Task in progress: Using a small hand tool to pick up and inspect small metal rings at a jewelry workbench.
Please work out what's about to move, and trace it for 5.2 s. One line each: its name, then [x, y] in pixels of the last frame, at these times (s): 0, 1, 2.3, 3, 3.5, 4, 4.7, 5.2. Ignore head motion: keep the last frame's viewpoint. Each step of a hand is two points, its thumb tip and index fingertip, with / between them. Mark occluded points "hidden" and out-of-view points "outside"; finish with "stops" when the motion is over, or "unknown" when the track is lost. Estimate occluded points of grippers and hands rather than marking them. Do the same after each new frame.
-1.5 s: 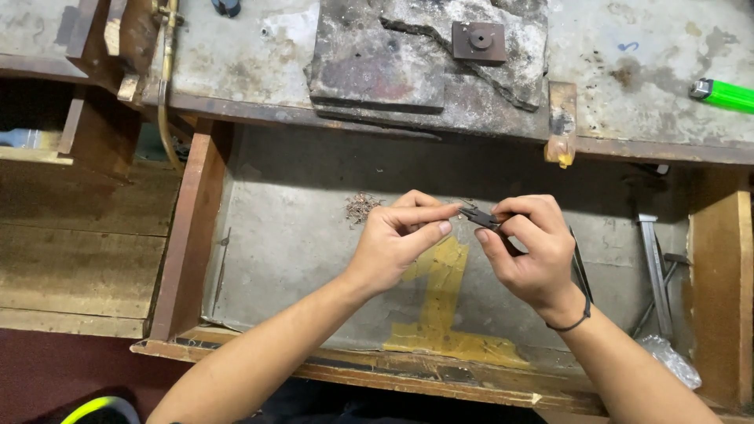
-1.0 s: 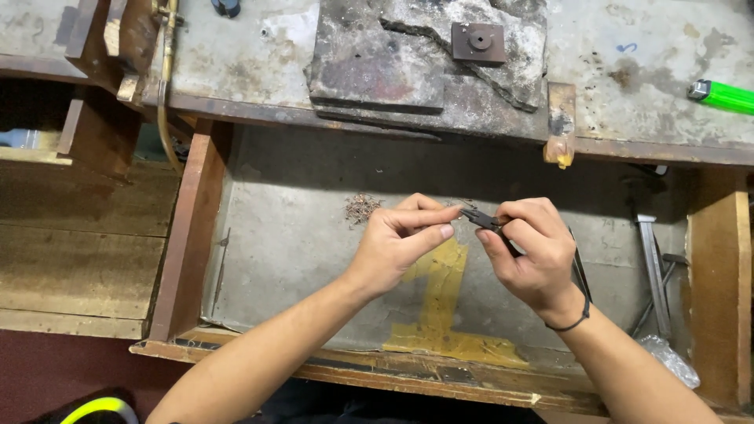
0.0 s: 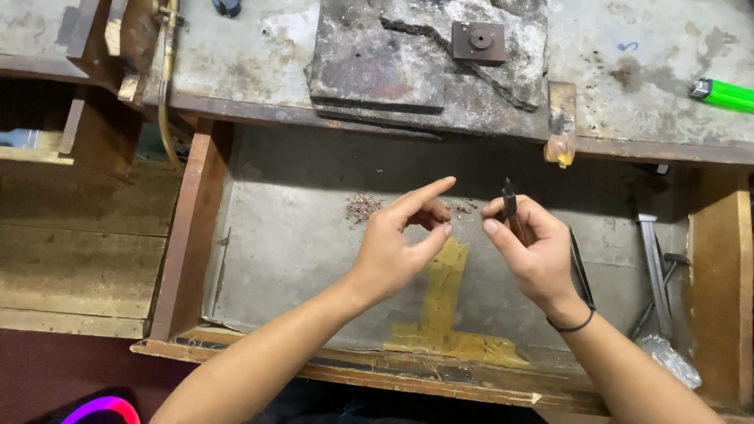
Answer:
small dark pliers: [511, 212] [493, 228] [478, 227] [479, 227] [478, 229] [465, 244] [469, 245] [474, 248]
tiny metal ring piece: hidden [461, 231] [457, 217] [456, 218] [457, 216] [451, 218] [455, 220] [460, 224]
left hand: [449, 229]/[451, 178] [458, 231]/[466, 215] [452, 223]/[454, 206] [451, 226]/[451, 211] [451, 224]/[453, 210] [447, 221]/[450, 205] [449, 221]/[453, 206] [451, 226]/[455, 210]
right hand: [487, 222]/[494, 237] [457, 239]/[461, 237] [476, 228]/[491, 256] [476, 225]/[493, 256] [478, 231]/[487, 258] [483, 246]/[484, 273] [488, 244]/[483, 278] [492, 243]/[488, 278]

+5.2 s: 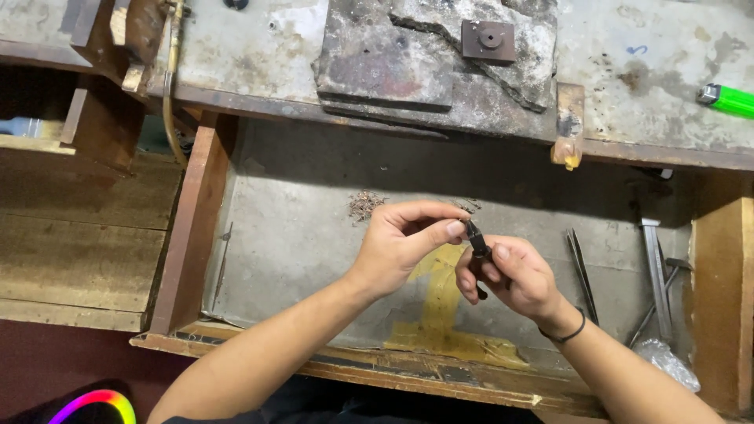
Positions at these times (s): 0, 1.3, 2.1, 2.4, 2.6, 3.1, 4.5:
right hand: [498, 243]/[492, 279] [487, 241]/[486, 272] [479, 241]/[482, 269] [487, 242]/[494, 278] stops

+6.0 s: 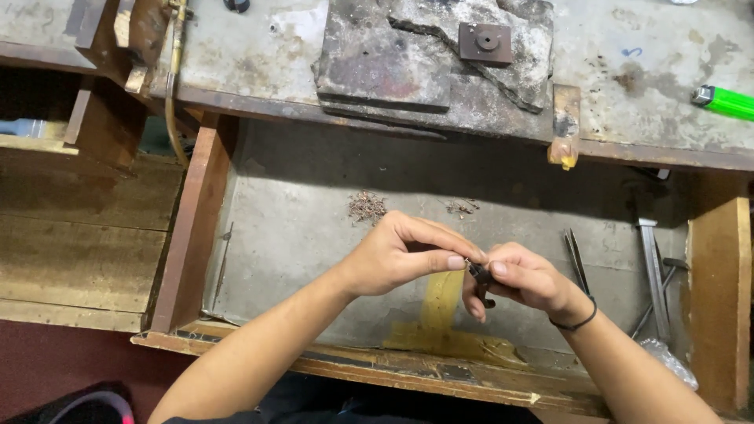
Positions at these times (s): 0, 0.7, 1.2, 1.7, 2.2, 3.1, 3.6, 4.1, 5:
small dark pliers: [482, 276] [484, 281] [486, 279] [472, 271] [417, 314] [446, 273] [456, 253] [459, 247] [463, 243]
tiny metal ring piece: [468, 261] [467, 265] [467, 265] [465, 236] hidden hidden hidden hidden hidden
left hand: [467, 263]/[481, 254] [465, 268]/[479, 259] [467, 267]/[479, 256] [459, 238]/[468, 225] [445, 211]/[450, 201] [397, 202]/[401, 196] [389, 209]/[393, 204] [384, 219]/[384, 213] [387, 196]/[399, 182]
right hand: [488, 269]/[484, 310] [491, 268]/[511, 305] [492, 262]/[514, 297] [485, 261]/[499, 287] [417, 315]/[450, 314] [446, 278]/[467, 282] [454, 259]/[475, 267] [456, 254]/[477, 262] [462, 249]/[480, 258]

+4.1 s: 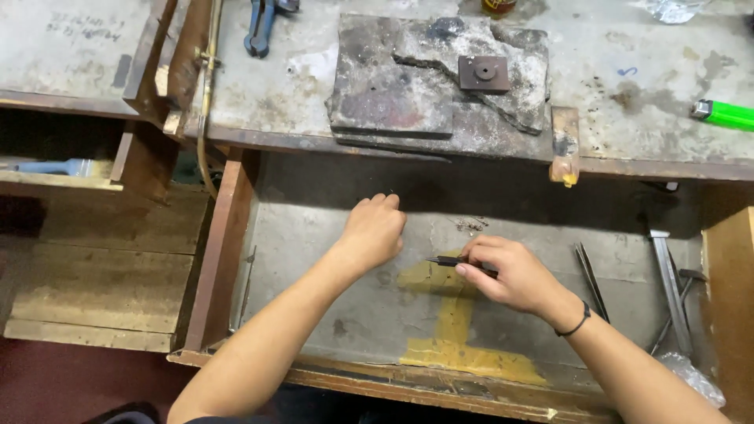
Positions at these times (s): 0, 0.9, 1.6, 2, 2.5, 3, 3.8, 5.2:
small dark pliers: [462, 263] [465, 259] [468, 254] [489, 240] [495, 243] [493, 243] [490, 246] [498, 238]
tiny metal ring piece: hidden hidden hidden [459, 212] [470, 230] [469, 231] [467, 232] [460, 232]
left hand: [392, 238]/[392, 232] [393, 216]/[404, 203] [393, 226]/[398, 223] [457, 223]/[459, 211] [467, 232]/[464, 222] [464, 235]/[462, 225] [466, 237]/[463, 224] [456, 235]/[454, 226]
right hand: [460, 269]/[480, 277] [465, 264]/[483, 273] [469, 258]/[484, 267] [487, 244]/[498, 261] [494, 246]/[503, 263] [493, 246]/[504, 266] [488, 245]/[504, 270] [495, 237]/[509, 261]

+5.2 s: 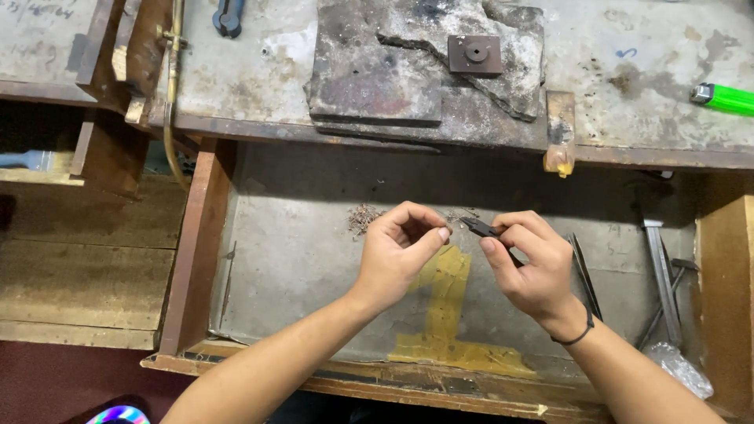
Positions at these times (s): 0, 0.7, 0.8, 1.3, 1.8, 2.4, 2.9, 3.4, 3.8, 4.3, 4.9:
small dark pliers: [490, 233] [486, 234] [486, 233] [487, 236] [491, 234] [505, 229] [511, 222] [500, 232] stops
tiny metal ring piece: [450, 228] [457, 224] [456, 225] [456, 227] [459, 226] [466, 250] [471, 244] [465, 242] [466, 242] [466, 243] [465, 234]
left hand: [445, 232]/[443, 222] [453, 231]/[456, 214] [454, 232]/[455, 214] [454, 234]/[455, 216] [459, 242]/[458, 216] [457, 256]/[467, 201] [461, 252]/[466, 209] [461, 244]/[467, 227] stops
right hand: [487, 233]/[501, 257] [483, 236]/[496, 255] [483, 237]/[497, 256] [481, 238]/[495, 257] [484, 235]/[500, 257] [468, 241]/[474, 234] [470, 237]/[473, 234] [462, 250]/[463, 243] [463, 250]/[465, 242] [461, 250]/[465, 243] [462, 249]/[467, 247]

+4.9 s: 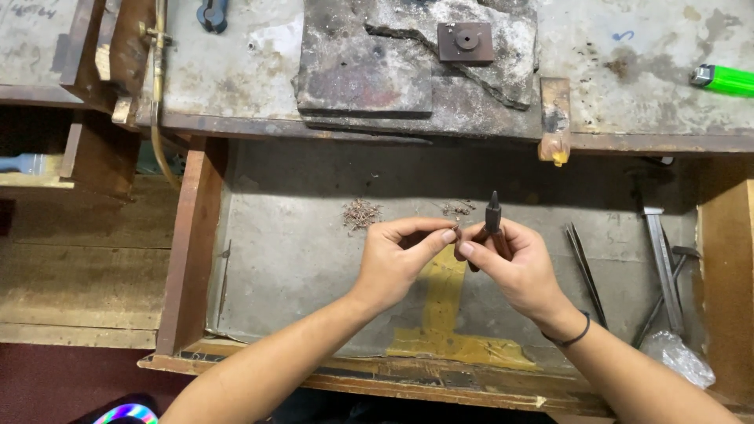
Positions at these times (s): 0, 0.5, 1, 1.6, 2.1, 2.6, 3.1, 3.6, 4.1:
small dark pliers: [494, 226] [472, 236] [471, 234] [470, 234] [475, 233] [471, 234] [461, 248] stops
right hand: [456, 242]/[461, 241] [472, 234]/[485, 263] [470, 235]/[485, 261] [469, 234]/[485, 266] [472, 232]/[486, 260] [471, 236]/[485, 264] [479, 251]/[482, 281] [481, 251]/[481, 285] [477, 248]/[452, 283]

